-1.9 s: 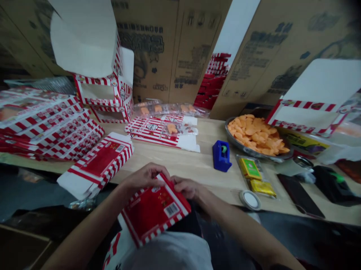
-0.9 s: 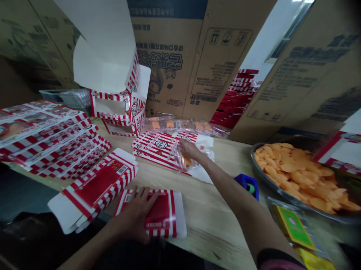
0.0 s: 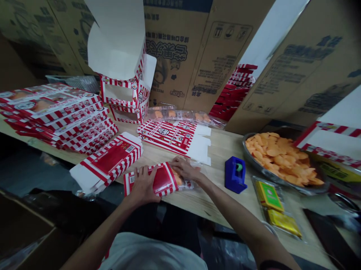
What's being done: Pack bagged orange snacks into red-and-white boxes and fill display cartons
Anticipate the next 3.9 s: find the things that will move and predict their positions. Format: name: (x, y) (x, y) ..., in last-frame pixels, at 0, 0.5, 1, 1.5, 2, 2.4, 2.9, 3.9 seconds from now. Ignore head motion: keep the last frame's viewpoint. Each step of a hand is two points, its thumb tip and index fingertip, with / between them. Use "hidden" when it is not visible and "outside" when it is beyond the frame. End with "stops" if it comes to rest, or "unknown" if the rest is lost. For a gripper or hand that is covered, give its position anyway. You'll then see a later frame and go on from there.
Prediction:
red-and-white striped snack box: (151, 181) (152, 182) (152, 181) (162, 221) (161, 233) (161, 240) stops
left hand: (157, 196)/(156, 166) (158, 198)/(159, 169) (160, 198)/(159, 168) (157, 203)/(152, 180) (157, 195)/(153, 195) (159, 203)/(161, 202) (161, 196)/(160, 197) (163, 193)/(158, 198)
right hand: (172, 167)/(166, 167) (204, 166)/(200, 170) (179, 174)/(176, 172) (179, 196)/(181, 186) (178, 197)/(180, 194) (179, 202)/(176, 204) (173, 199)/(178, 201) (172, 193)/(179, 200)

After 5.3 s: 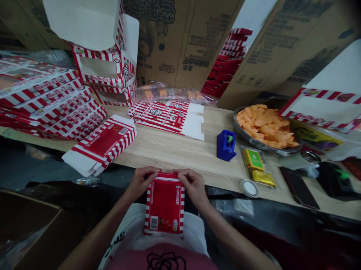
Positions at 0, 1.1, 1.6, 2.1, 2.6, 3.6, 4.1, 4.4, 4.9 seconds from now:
red-and-white striped snack box: (165, 203) (164, 203) (172, 202) (172, 203) (175, 207) (172, 181) outside outside outside
left hand: (159, 174)/(162, 172) (154, 186)/(151, 182) (170, 176)/(166, 172) (170, 176)/(168, 171) (178, 178)/(174, 175) (157, 192)/(169, 175) (6, 84)/outside (3, 53)/outside (117, 146)/(103, 126)
right hand: (179, 173)/(179, 176) (185, 149)/(182, 151) unknown

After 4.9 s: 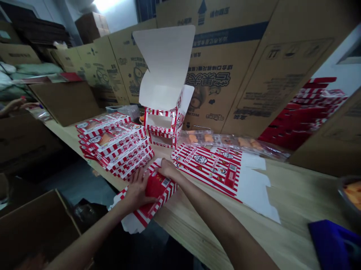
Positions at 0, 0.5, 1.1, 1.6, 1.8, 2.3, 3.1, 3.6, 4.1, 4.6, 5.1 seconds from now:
red-and-white striped snack box: (148, 191) (157, 218) outside outside outside outside outside outside outside outside outside
left hand: (158, 196)/(151, 170) (163, 203)/(161, 194) (208, 245)/(208, 231) (212, 266)/(212, 253) outside (216, 264)/(214, 252) outside/(217, 252) outside/(219, 248) outside outside outside
right hand: (156, 168)/(158, 165) (162, 176)/(167, 184) outside/(227, 243) outside outside/(258, 260) outside outside outside outside outside outside

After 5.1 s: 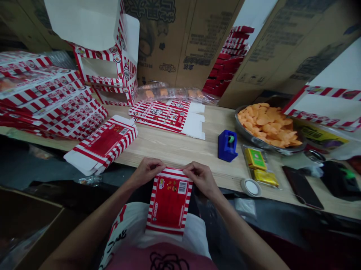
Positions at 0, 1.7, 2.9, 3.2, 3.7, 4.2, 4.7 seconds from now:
red-and-white striped snack box: (170, 201) (170, 200) (157, 177) (160, 165) (157, 160) (154, 155) (146, 158)
clear bag of orange snacks: (155, 93) (155, 93) (155, 93) (155, 93) (156, 91) (164, 101) (186, 141)
left hand: (165, 167)/(167, 171) (169, 171)/(166, 166) (134, 158)/(131, 155) (151, 164)/(159, 152) unknown

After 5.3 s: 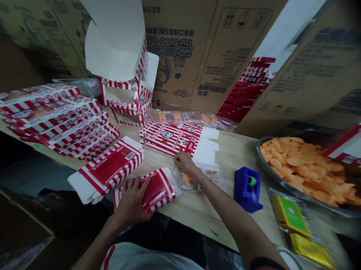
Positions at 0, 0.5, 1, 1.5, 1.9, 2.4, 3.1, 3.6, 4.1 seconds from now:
red-and-white striped snack box: (147, 192) (150, 191) (150, 192) (152, 192) (155, 197) (157, 253) (151, 263) (153, 259) (156, 260)
clear bag of orange snacks: (197, 177) (193, 177) (192, 177) (182, 182) hidden hidden hidden hidden hidden
left hand: (147, 210)/(149, 178) (155, 209)/(153, 177) (155, 210)/(154, 177) (155, 213)/(156, 178) (160, 207)/(147, 176) (154, 222)/(152, 206) (149, 218)/(155, 217) (153, 210)/(155, 212) (158, 205)/(158, 211)
right hand: (177, 159)/(176, 161) (173, 164)/(169, 165) (169, 170)/(166, 172) (188, 172)/(188, 182) (179, 194)/(188, 189) (176, 215)/(175, 210) (172, 217)/(168, 217) (170, 211)/(173, 215) (170, 209)/(177, 214)

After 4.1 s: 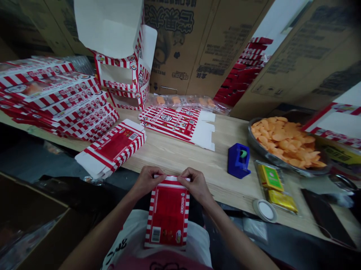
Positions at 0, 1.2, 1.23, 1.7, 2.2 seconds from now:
red-and-white striped snack box: (168, 212) (166, 206) (166, 206) (166, 204) (174, 212)
left hand: (166, 174)/(166, 179) (167, 179)/(165, 174) (167, 179)/(165, 174) (168, 180)/(165, 175) (181, 183)/(177, 181)
right hand: (177, 176)/(183, 180) (247, 162)/(244, 166) (247, 162)/(244, 166) (244, 175)/(239, 180) (183, 183)/(187, 180)

